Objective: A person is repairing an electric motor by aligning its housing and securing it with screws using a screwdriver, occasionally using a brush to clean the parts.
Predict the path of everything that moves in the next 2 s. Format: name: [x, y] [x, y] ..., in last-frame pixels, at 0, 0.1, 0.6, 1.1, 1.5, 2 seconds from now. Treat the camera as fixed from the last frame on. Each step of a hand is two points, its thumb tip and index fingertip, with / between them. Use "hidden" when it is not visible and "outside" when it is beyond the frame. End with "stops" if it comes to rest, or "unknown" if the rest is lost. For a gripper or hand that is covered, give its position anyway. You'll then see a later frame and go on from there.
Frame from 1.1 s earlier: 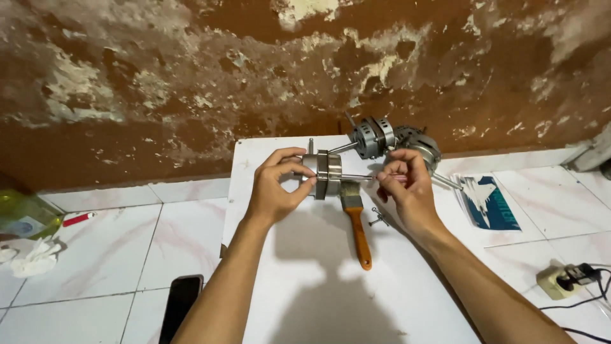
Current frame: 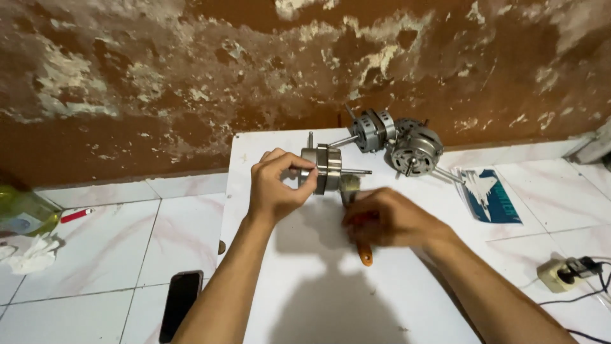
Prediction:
red-handled screwdriver: [363, 219] [358, 228] [360, 223] [375, 210] [380, 198] [382, 200]
small metal screw: hidden hidden [354, 236] [351, 207] [349, 182] [349, 184]
left hand: [316, 172]/[313, 170] [315, 170]/[311, 168] [311, 167]/[314, 162] [324, 174]/[327, 169] [341, 188]/[346, 181] [340, 191]/[348, 182]
right hand: [345, 236]/[352, 241] [354, 246]/[346, 239] [352, 248]/[361, 238] [352, 219]/[356, 208] [356, 191]/[351, 184] [357, 189]/[350, 185]

